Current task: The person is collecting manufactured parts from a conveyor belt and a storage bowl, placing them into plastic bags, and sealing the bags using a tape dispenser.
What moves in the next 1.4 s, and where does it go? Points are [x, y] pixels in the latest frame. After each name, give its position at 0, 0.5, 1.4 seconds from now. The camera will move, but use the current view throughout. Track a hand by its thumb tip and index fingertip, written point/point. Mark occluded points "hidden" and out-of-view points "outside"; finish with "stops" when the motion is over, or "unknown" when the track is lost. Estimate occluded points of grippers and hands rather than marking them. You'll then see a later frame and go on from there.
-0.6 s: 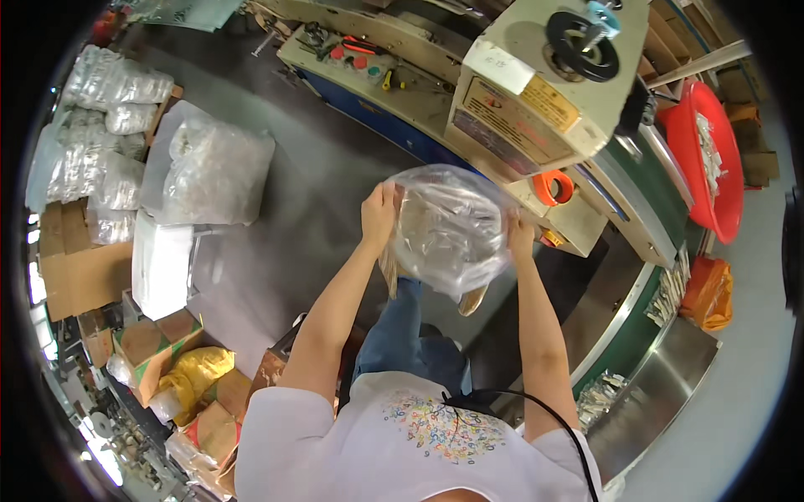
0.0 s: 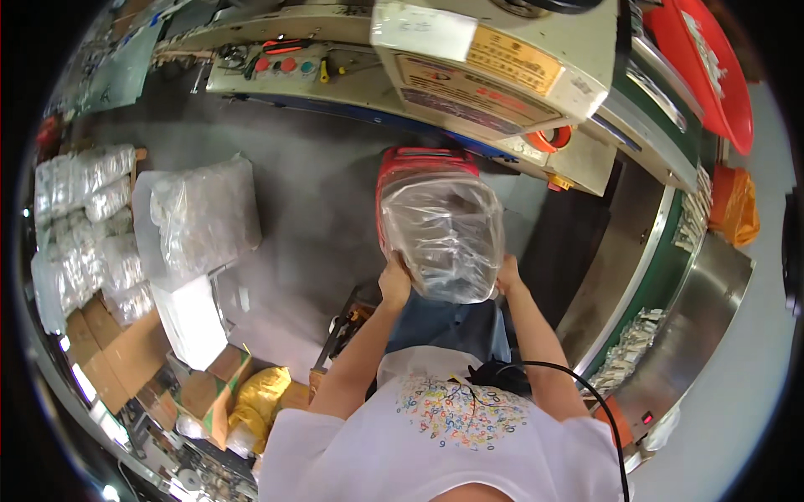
cardboard box lined with clear plastic bag: [441, 236] [460, 219] [460, 219]
bundle of plastic-wrapped utensils: [627, 351] [627, 351] [639, 373]
left hand: [402, 264]/[397, 255] [292, 175]/[278, 166] [630, 372]/[624, 348]
right hand: [488, 255]/[484, 253] [511, 258]/[507, 255] [612, 376]/[607, 365]

